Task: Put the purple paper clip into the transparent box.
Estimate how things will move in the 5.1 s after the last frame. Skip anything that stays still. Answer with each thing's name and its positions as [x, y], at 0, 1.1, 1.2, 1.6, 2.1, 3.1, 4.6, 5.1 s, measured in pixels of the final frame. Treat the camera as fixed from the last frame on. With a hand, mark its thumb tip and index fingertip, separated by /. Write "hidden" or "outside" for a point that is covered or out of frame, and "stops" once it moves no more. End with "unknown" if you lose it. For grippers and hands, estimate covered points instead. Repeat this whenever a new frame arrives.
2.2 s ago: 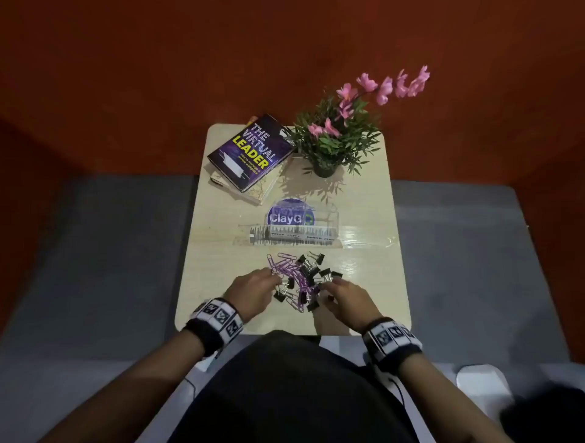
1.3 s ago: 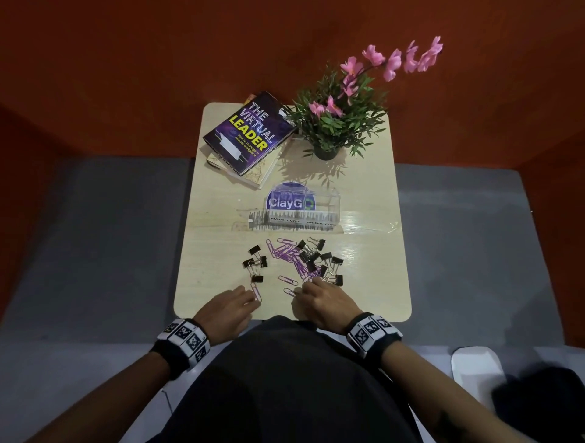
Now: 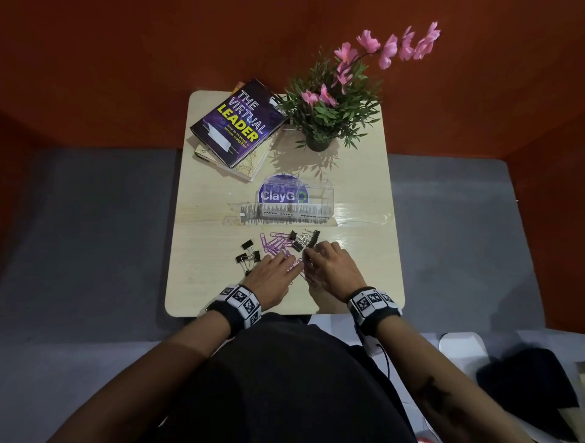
bunch of purple paper clips: [277, 247] [276, 248] [276, 248] [284, 263] [291, 262] [282, 262] [285, 247] [286, 251]
small bunch of black binder clips: [248, 257] [248, 257] [248, 257] [246, 252] [245, 247] [234, 242] hidden hidden
large bunch of black binder clips: [307, 242] [319, 246] [318, 246] [321, 245] [331, 240] [343, 239] hidden hidden
left hand: [282, 287]/[297, 265] [300, 298]/[311, 275] [293, 297]/[305, 275] [277, 267]/[281, 243] [278, 268]/[286, 247] [261, 280]/[256, 255] [271, 244]/[272, 237] [282, 204]/[285, 193]
right hand: [312, 276]/[308, 254] [334, 281]/[323, 268] [340, 284]/[329, 271] [308, 265]/[298, 238] [325, 264]/[323, 243] [319, 265]/[318, 245] [294, 215]/[294, 213] [305, 235]/[303, 229]

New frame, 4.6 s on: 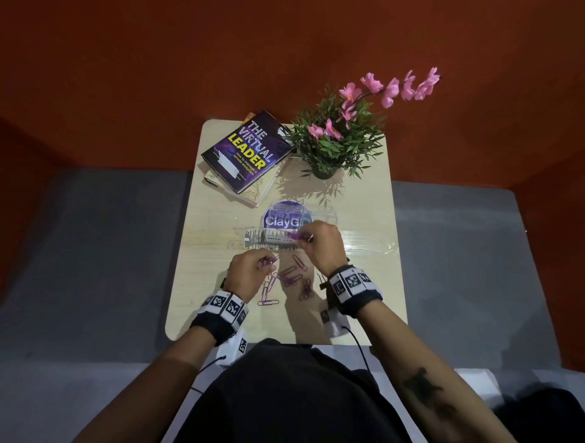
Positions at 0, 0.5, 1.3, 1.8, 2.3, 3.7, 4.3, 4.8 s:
left hand: [274, 270]/[275, 264] [286, 231]/[289, 221] [271, 290]/[274, 275] [280, 287]/[289, 259] [269, 270]/[275, 271] [263, 287]/[278, 270] [277, 292]/[282, 270] [277, 278]/[275, 275]
right hand: [297, 243]/[297, 241] [308, 262]/[305, 256] [310, 275]/[313, 274] [295, 284]/[296, 270] [294, 273]/[301, 282] [296, 282]/[293, 277] [297, 275]/[300, 274] [295, 279]/[296, 279]

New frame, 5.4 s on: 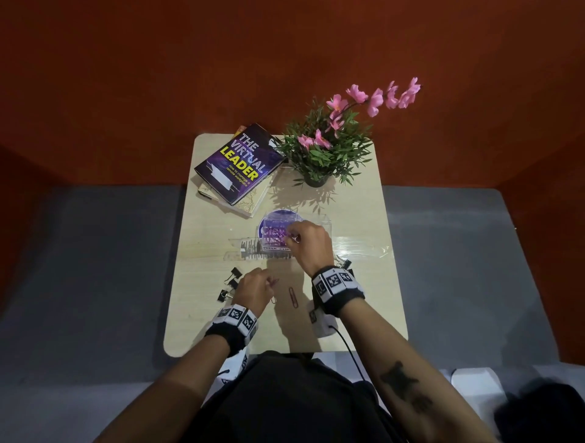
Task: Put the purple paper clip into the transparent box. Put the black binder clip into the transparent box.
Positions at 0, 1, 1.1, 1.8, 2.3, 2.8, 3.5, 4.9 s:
small bunch of black binder clips: [231, 283] [231, 283] [231, 283] [234, 285] [236, 286] [291, 288] [297, 285] [316, 220]
large bunch of black binder clips: [346, 268] [346, 268] [346, 268] [346, 268] [342, 287] [317, 285] [318, 288] [315, 281]
left hand: [268, 286]/[271, 288] [262, 300]/[260, 297] [262, 298]/[260, 297] [281, 231]/[283, 228] [239, 316]/[229, 265] [287, 307]/[289, 274] [292, 320]/[295, 261] [324, 227]/[325, 212]
right hand: [289, 241]/[288, 241] [297, 296]/[298, 299] [295, 288]/[297, 289] [324, 253]/[323, 246] [348, 322]/[354, 265] [316, 302]/[320, 275] [312, 317]/[331, 267] [340, 242]/[339, 239]

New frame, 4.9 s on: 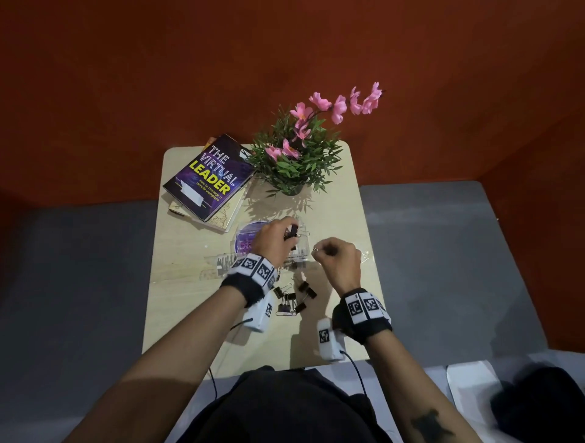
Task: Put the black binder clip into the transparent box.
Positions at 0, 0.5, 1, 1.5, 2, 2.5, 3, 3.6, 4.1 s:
small bunch of black binder clips: [292, 232] [284, 245] stops
large bunch of black binder clips: [294, 296] [294, 296] [286, 299] [285, 296] [283, 298] [284, 298] [279, 299] [286, 295] [293, 248]
left hand: [298, 240]/[298, 224] [280, 293]/[263, 266] [279, 318]/[282, 286] [274, 299]/[271, 292] [287, 266]/[286, 260] [275, 276]/[277, 268] [272, 310]/[275, 292] [269, 297]/[273, 291] [275, 289]/[273, 287]
right hand: [316, 254]/[314, 251] [307, 270]/[315, 259] [287, 314]/[287, 288] [298, 286]/[301, 285] [299, 245]/[302, 235] [298, 302]/[299, 294] [284, 308]/[282, 298] [285, 307]/[287, 302] [294, 256]/[294, 243]

